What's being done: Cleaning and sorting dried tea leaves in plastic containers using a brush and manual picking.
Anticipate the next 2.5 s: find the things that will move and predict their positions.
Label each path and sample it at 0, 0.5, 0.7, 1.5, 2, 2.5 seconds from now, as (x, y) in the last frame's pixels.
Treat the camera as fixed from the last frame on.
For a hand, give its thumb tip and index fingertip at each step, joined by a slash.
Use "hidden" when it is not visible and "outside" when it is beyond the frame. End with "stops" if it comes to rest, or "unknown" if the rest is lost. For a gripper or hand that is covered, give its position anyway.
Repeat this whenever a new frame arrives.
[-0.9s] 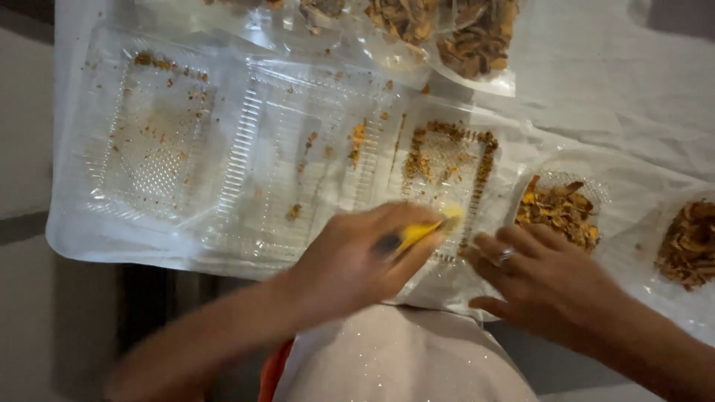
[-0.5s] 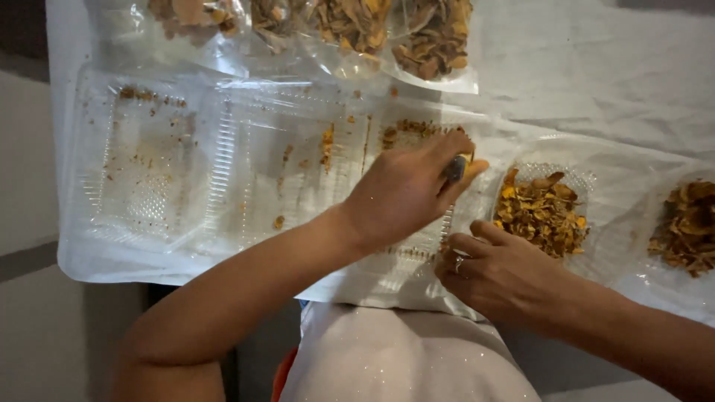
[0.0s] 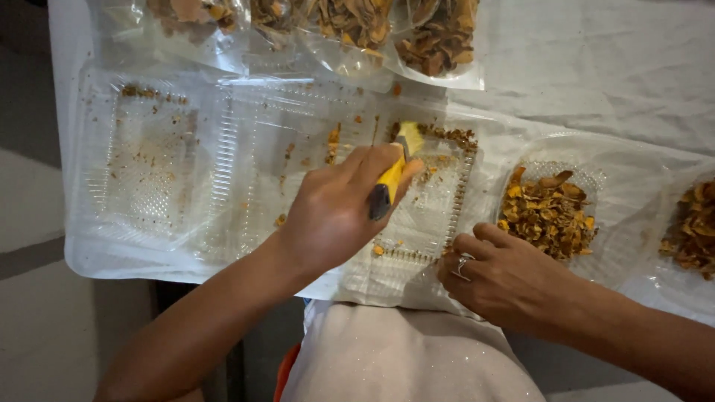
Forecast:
yellow brush with black tip: (392, 175) (431, 156) (466, 155) (378, 216) (294, 257) (281, 229)
left hand: (420, 180)/(410, 164) (448, 161)/(433, 151) (484, 163)/(458, 160) (378, 210)/(381, 211) (326, 248)/(317, 232) (297, 228)/(304, 213)
right hand: (452, 284)/(448, 270) (445, 286)/(444, 271) (447, 290)/(444, 277) (419, 186)/(414, 135) (393, 185)/(395, 129) (382, 181)/(375, 129)

